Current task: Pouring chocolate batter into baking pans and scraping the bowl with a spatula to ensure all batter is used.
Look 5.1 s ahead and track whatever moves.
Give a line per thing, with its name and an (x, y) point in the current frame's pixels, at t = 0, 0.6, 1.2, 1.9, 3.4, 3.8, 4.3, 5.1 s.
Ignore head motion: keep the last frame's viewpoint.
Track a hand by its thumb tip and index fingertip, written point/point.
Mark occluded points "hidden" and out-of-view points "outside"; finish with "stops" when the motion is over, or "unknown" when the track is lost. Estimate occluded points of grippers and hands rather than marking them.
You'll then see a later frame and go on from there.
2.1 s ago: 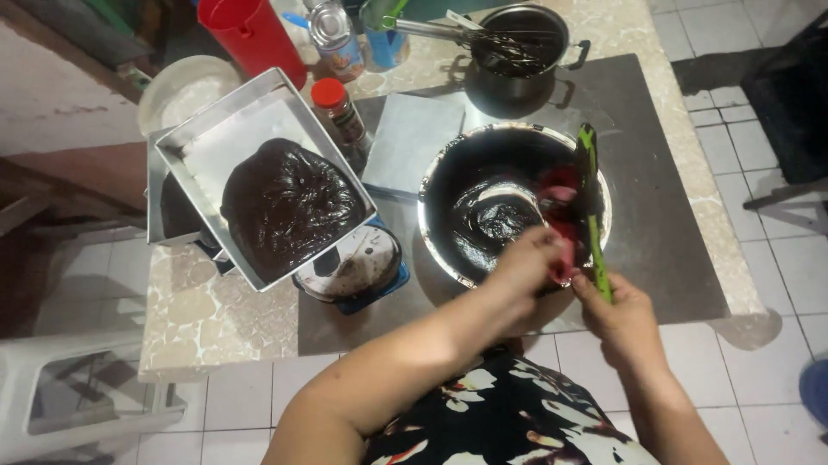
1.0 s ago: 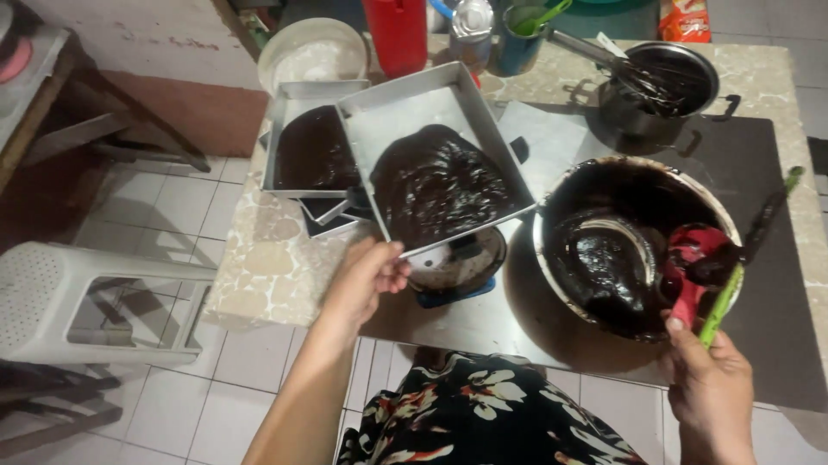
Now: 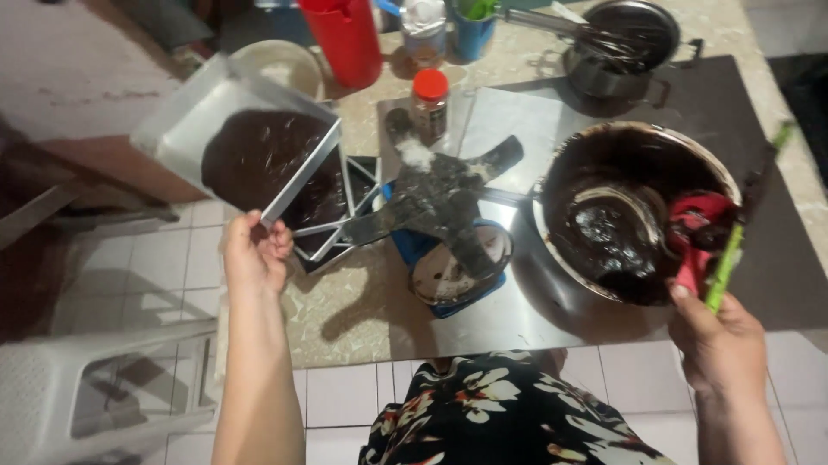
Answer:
square metal pan with chocolate batter: (239, 142) (269, 163) stops
empty square metal pan: (510, 138) (510, 138) (510, 138) (555, 151) (675, 103) (541, 105) (420, 173) (473, 122)
large metal mixing bowl: (637, 213) (637, 213) (702, 201) (730, 191) stops
red measuring cup: (699, 226) (694, 224) (744, 232) (774, 224) (792, 206) (791, 202) (765, 203) (733, 200)
green spatula: (744, 220) (726, 218) (772, 224) (800, 223) outside outside (820, 174) (784, 169)
left hand: (257, 214)/(258, 221) (496, 272)/(487, 248) (625, 179)/(568, 191) (570, 176)/(494, 153) (665, 157)/(669, 151) (653, 163)/(645, 151) (523, 147)/(495, 160) (409, 286)/(383, 272)
right hand: (676, 290)/(678, 282) (696, 290)/(694, 283) (753, 289)/(752, 297) (779, 285)/(769, 282) (808, 254)/(794, 244) (804, 248)/(809, 253) (785, 249)/(774, 243) (753, 240)/(745, 239)

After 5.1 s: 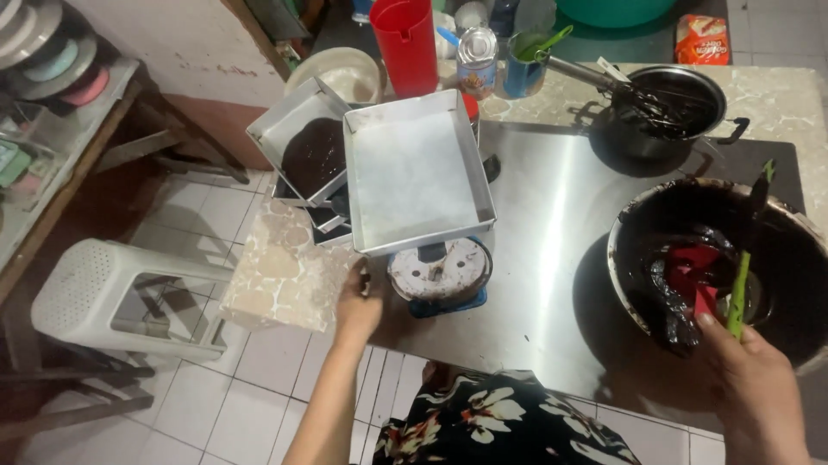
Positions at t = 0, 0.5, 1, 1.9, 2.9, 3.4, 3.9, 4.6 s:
red measuring cup: (695, 271) (707, 287) (700, 290) (727, 277) (753, 225) (770, 221) (791, 216) (804, 204)
green spatula: (749, 252) (766, 269) (751, 277) (746, 271) outside outside outside outside
left hand: (379, 273)/(365, 257) (390, 282)/(387, 259) (424, 263)/(421, 256) (697, 321)/(692, 329) (720, 268)/(710, 278) (718, 250)/(696, 256) (729, 255)/(710, 254) (727, 234)/(705, 228)
right hand: (703, 315)/(700, 313) (714, 333)/(725, 349) (701, 342)/(701, 331) (703, 328)/(706, 332) outside outside outside outside

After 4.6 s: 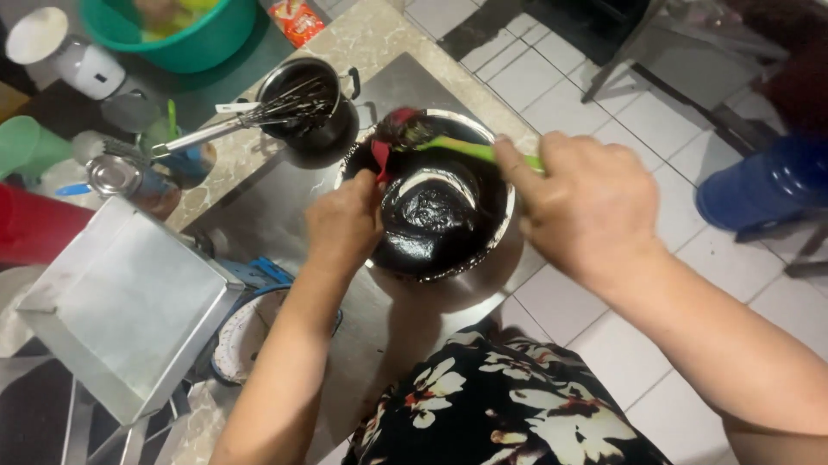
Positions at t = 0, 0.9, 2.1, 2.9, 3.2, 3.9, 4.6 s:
red measuring cup: (396, 132) (414, 126) (394, 167) (404, 173) (409, 167) (403, 175) (384, 182)
green spatula: (468, 149) (467, 174) (540, 259) (473, 189) (458, 213) (465, 195) (479, 224)
left hand: (381, 189)/(368, 197) (385, 177)/(378, 187) (372, 198)/(368, 217) (388, 216)/(382, 222) (383, 209)/(370, 215) (383, 214)/(371, 223) (374, 220)/(369, 231)
right hand: (534, 158)/(500, 134) (502, 206)/(497, 196) (618, 303)/(583, 266) (523, 218)/(515, 202) (510, 243)/(486, 223) (524, 226)/(501, 207) (518, 248)/(507, 246)

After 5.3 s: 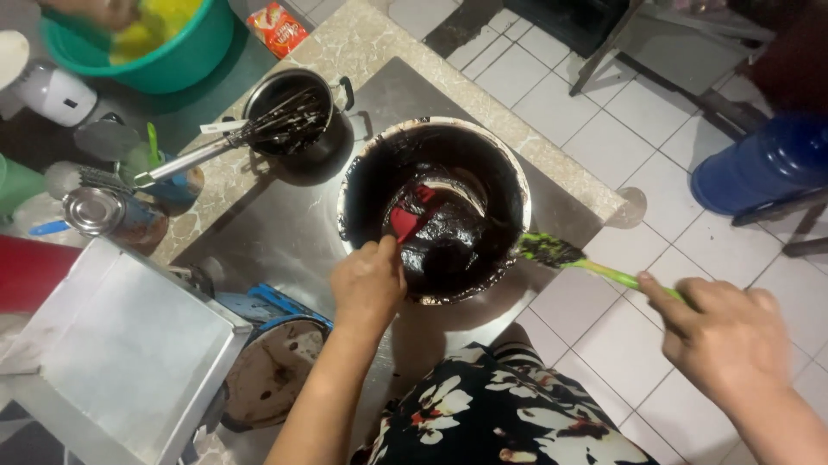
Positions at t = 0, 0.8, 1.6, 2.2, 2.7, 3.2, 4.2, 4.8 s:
red measuring cup: (413, 211) (430, 222) (433, 220) (444, 213) (431, 198) (444, 223) (455, 238) (447, 241)
green spatula: (589, 265) (476, 224) (493, 212) (503, 255) (513, 245) (581, 269) (501, 225) (503, 233)
left hand: (395, 253)/(387, 257) (413, 266)/(412, 255) (414, 263)/(410, 262) (424, 256)/(422, 256) (400, 244)/(397, 239) (385, 243)/(402, 231) (408, 255)/(416, 246) (399, 255)/(404, 247)
right hand: (678, 321)/(648, 279) (524, 273)/(520, 256) (533, 263)/(529, 246) (532, 277)/(519, 272) (551, 279)/(546, 274) (636, 291)/(624, 289) (563, 258)/(556, 251) (566, 261)/(563, 257)

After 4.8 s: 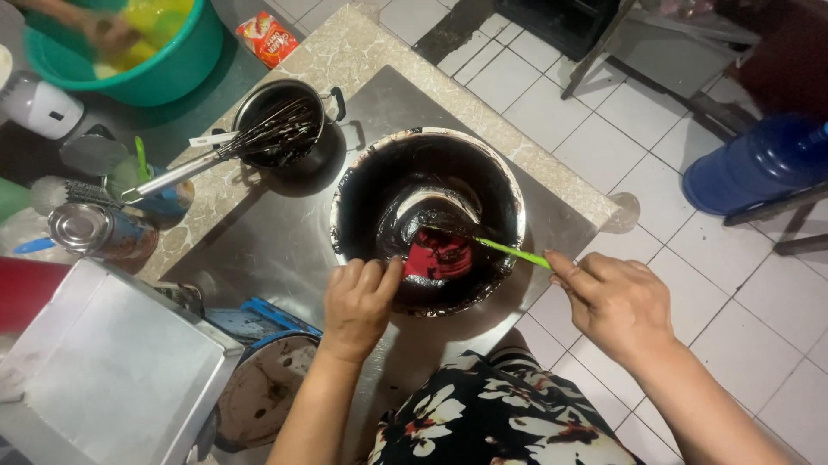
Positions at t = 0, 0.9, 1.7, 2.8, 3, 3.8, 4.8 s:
red measuring cup: (440, 254) (403, 204) (444, 217) (410, 227) (365, 199) (250, 84) (266, 109)
green spatula: (495, 245) (534, 259) (508, 259) (525, 206) (519, 251) (547, 282) (561, 261)
left hand: (391, 269)/(396, 261) (384, 249)/(397, 251) (414, 260)/(418, 268) (386, 265)/(394, 282) (347, 250)/(371, 256) (259, 129)/(250, 107) (374, 230)/(376, 252)
right hand: (559, 273)/(556, 269) (585, 279)/(576, 277) (592, 275)/(546, 256) (581, 247)/(585, 230) (568, 275)/(563, 268) (589, 308)/(588, 305) (610, 285)/(607, 275)

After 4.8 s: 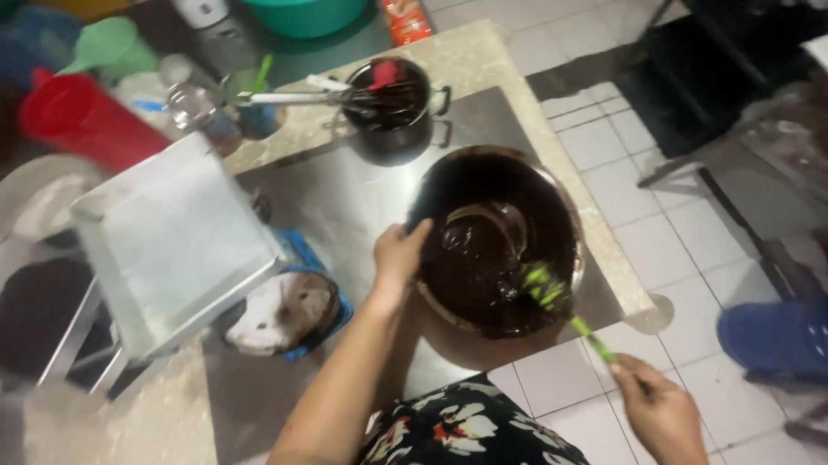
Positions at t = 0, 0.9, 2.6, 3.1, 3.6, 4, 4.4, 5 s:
large metal mixing bowl: (494, 242) (315, 364) hidden hidden outside hidden hidden hidden
green spatula: (580, 327) (446, 83) outside outside outside outside outside outside
left hand: (428, 222)/(420, 241) (210, 304)/(96, 426) outside outside outside outside outside outside
right hand: (617, 369)/(616, 359) (552, 129)/(540, 100) (46, 159)/outside unknown

